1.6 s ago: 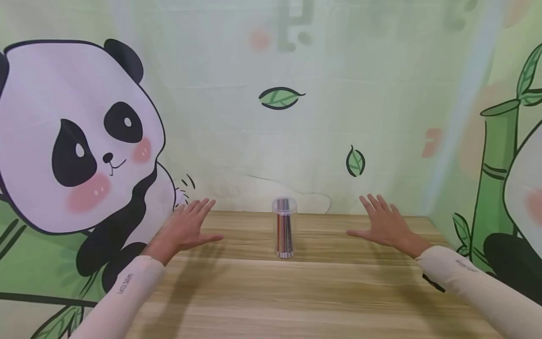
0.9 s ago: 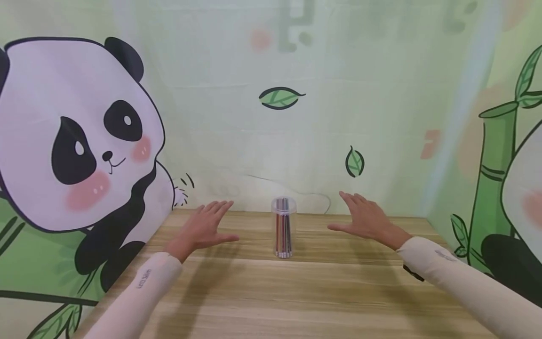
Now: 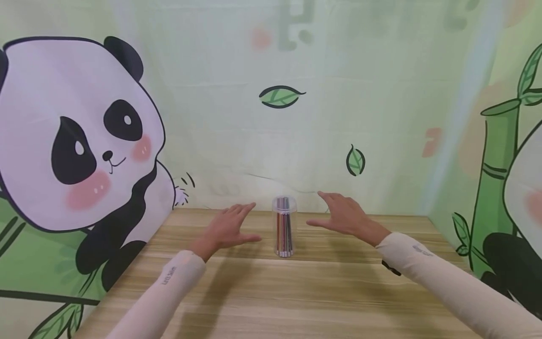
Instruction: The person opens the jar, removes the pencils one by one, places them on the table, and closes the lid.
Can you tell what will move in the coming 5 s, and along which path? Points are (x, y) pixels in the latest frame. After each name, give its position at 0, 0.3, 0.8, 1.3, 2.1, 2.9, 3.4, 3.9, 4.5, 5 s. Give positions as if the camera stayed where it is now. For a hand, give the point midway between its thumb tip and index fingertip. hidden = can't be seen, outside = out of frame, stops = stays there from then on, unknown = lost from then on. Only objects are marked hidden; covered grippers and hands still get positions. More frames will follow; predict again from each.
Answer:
left hand: (256, 216) (262, 216) (270, 216) (278, 214) stops
right hand: (308, 204) (299, 204) (285, 204) (278, 203) stops

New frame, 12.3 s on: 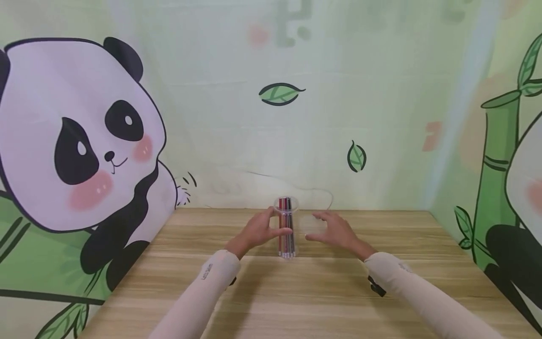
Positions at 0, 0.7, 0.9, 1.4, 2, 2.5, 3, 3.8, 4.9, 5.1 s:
clear round plastic lid: (314, 225) (311, 246) stops
left hand: (282, 219) (283, 219) (283, 219) (282, 218) (277, 210) (279, 204) stops
right hand: (304, 221) (303, 240) (303, 242) (303, 240) (299, 198) (287, 197) (283, 201) (279, 201) (282, 186) (282, 184)

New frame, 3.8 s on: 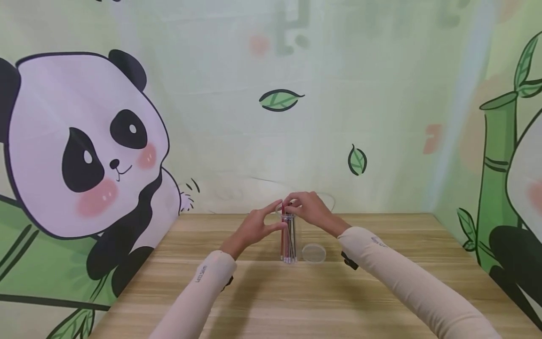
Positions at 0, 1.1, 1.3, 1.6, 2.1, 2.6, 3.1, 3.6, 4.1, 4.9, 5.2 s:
dark striped pencil: hidden (290, 221) (290, 219) (290, 215) (293, 200) (296, 186) (302, 176) (322, 198) (329, 232) (330, 250) (329, 255)
right hand: (280, 205) (283, 190) (283, 188) (284, 184) (286, 171) (291, 156) (301, 146) (316, 165) (320, 197) (322, 216) (319, 223)

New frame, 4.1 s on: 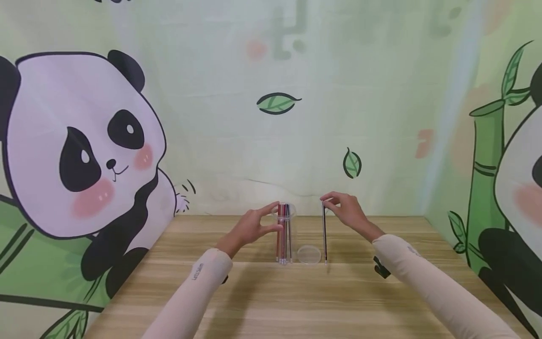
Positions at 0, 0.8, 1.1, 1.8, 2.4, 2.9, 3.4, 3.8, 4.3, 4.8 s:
dark striped pencil: (325, 233) (326, 251) (324, 255) (323, 260) stops
right hand: (316, 199) (317, 218) (314, 225) (313, 229) (312, 222) (300, 203) (287, 197) (282, 201) (280, 204) (278, 205)

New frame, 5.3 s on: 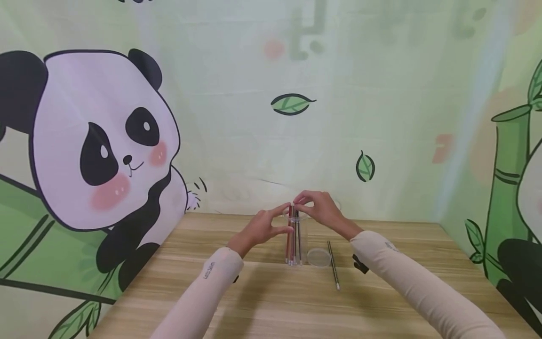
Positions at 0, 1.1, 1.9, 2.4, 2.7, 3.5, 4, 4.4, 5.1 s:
dark pencil: (297, 231) (300, 211) (305, 195) (309, 181) (315, 181) (339, 229) (342, 252) (341, 258) (338, 265)
right hand: (290, 203) (297, 181) (302, 165) (308, 152) (314, 151) (328, 197) (330, 215) (329, 220) (325, 233)

